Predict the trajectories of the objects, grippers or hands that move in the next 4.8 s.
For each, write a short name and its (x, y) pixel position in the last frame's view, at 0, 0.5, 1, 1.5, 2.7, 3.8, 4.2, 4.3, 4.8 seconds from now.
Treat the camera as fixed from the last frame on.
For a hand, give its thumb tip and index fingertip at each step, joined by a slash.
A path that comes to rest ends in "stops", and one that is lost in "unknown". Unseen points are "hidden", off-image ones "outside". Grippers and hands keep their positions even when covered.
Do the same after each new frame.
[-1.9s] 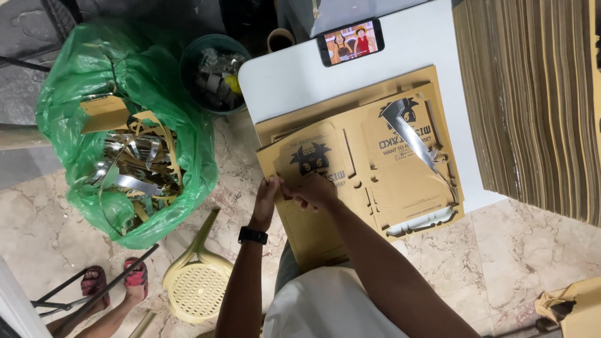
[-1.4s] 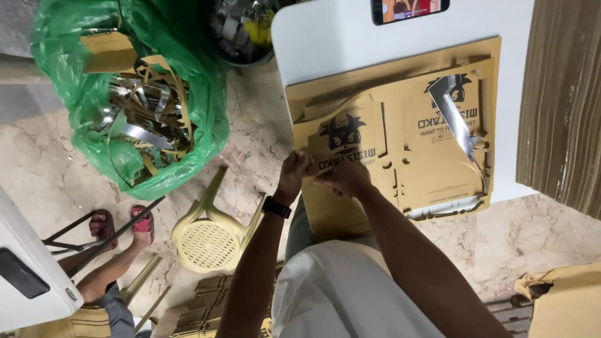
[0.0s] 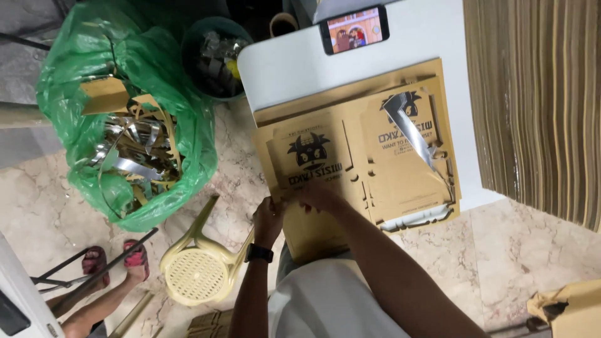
left hand: (288, 202)/(278, 201) (283, 204)/(273, 206) (286, 212)/(278, 214) (285, 211)/(278, 215) (286, 219)/(281, 223) (295, 239)/(289, 240) (289, 238)/(279, 238) (292, 244)/(285, 246) (317, 244)/(318, 250)
right hand: (288, 197)/(299, 207) (283, 212)/(294, 216) (284, 216)/(298, 219) (285, 216)/(299, 218) (295, 212)/(300, 218) (303, 232)/(310, 235) (300, 231)/(310, 234) (294, 235)/(306, 236) (303, 234)/(311, 234)

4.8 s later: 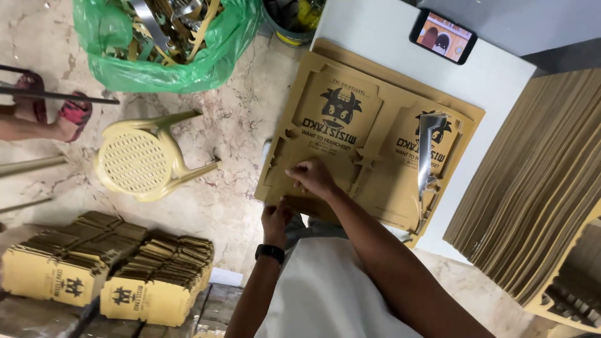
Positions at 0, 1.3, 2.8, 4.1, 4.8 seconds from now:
printed brown die-cut cardboard sheets: (366, 150) (355, 155) (358, 149) (359, 156) (364, 156)
left hand: (283, 196)/(278, 204) (289, 206)/(292, 214) (267, 194)/(252, 183) (264, 196)/(257, 197) (272, 197)/(261, 197)
right hand: (286, 171)/(291, 177) (295, 197)/(303, 200) (265, 185)/(287, 196) (273, 192)/(283, 196) (275, 201)/(277, 201)

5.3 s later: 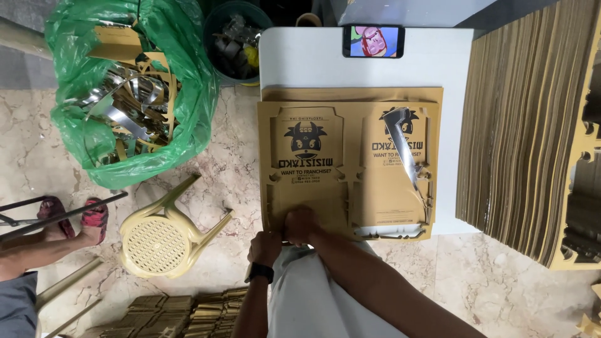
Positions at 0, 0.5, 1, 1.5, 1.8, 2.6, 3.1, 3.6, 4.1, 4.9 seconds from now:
left hand: (275, 233)/(269, 240) (278, 240)/(272, 243) (303, 250)/(297, 256) (270, 244)/(269, 240) (279, 240)/(257, 220) (337, 242)/(344, 188) (325, 239)/(341, 187) (321, 236)/(338, 186) (323, 234)/(342, 188) (328, 240)/(344, 189)
right hand: (287, 241)/(294, 243) (290, 237)/(292, 237) (288, 239)/(294, 237) (295, 220)/(302, 214) (351, 246)/(347, 251) (347, 238)/(338, 245) (305, 241)/(303, 243) (304, 242)/(300, 241) (317, 241)/(313, 241) (316, 245)/(317, 253)

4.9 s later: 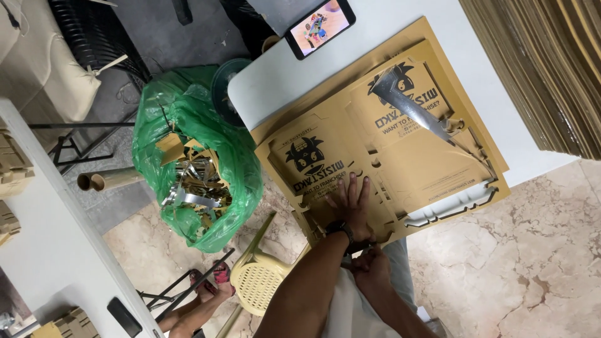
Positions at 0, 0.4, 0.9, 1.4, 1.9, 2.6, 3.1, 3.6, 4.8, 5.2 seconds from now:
printed brown die-cut cardboard sheets: (376, 152) (376, 152) (372, 151) (373, 147) (373, 147) (375, 153) (375, 149) (370, 151) (367, 163) (368, 169)
left hand: (374, 237)/(366, 179) (376, 238)/(367, 180) (375, 237)/(367, 180) (385, 236)/(366, 176) (391, 232)/(366, 176) (387, 228)/(368, 177) (377, 228)/(369, 178) (379, 230)/(369, 179) (349, 216)/(344, 184) (311, 224)/(290, 183)
right hand: (372, 244)/(374, 252) (360, 257)/(366, 255) (364, 259)/(359, 247) (400, 223)/(401, 229) (408, 220)/(395, 238) (402, 216)/(392, 234) (400, 223)/(394, 249) (398, 233)/(394, 227) (391, 228)/(394, 242) (393, 227)/(396, 238)

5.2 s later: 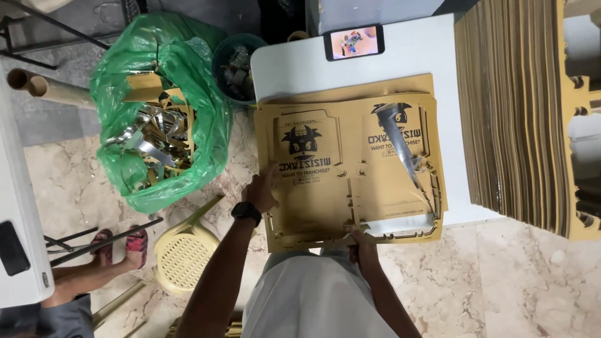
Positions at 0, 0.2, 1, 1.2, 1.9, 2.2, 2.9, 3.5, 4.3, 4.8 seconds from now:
left hand: (283, 203)/(277, 160) (279, 197)/(277, 163) (276, 191)/(277, 164) (275, 191)/(276, 167) (277, 184)/(287, 166) (277, 190)/(279, 168) (274, 197)/(274, 168) (278, 192)/(281, 172) (272, 194)/(275, 174) (282, 192)/(278, 164)
right hand: (352, 227)/(351, 238) (351, 226)/(357, 238) (349, 228)/(349, 238) (348, 227)/(349, 235) (348, 226)/(348, 235) (349, 226)/(349, 236) (353, 252)/(356, 248) (366, 248)/(368, 248) (410, 242)/(410, 240) (424, 244)/(426, 244)

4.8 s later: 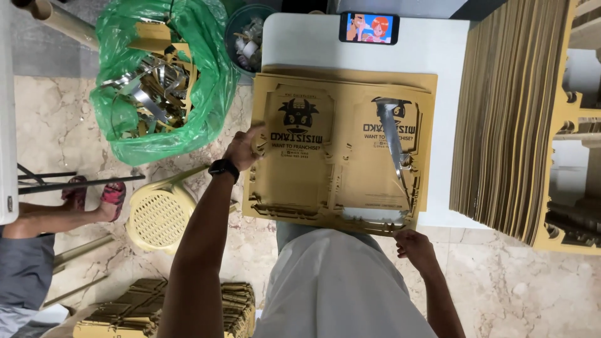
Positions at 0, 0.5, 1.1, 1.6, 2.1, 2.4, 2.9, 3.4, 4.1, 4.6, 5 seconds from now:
left hand: (267, 159)/(268, 130) (256, 155)/(267, 138) (254, 153)/(255, 128) (255, 158)/(266, 135) (253, 157)/(262, 135) (253, 157)/(261, 151) (257, 156)/(258, 147) (253, 153)/(261, 148) (255, 157)/(259, 154) (256, 158)/(261, 145) (258, 158)/(268, 133)

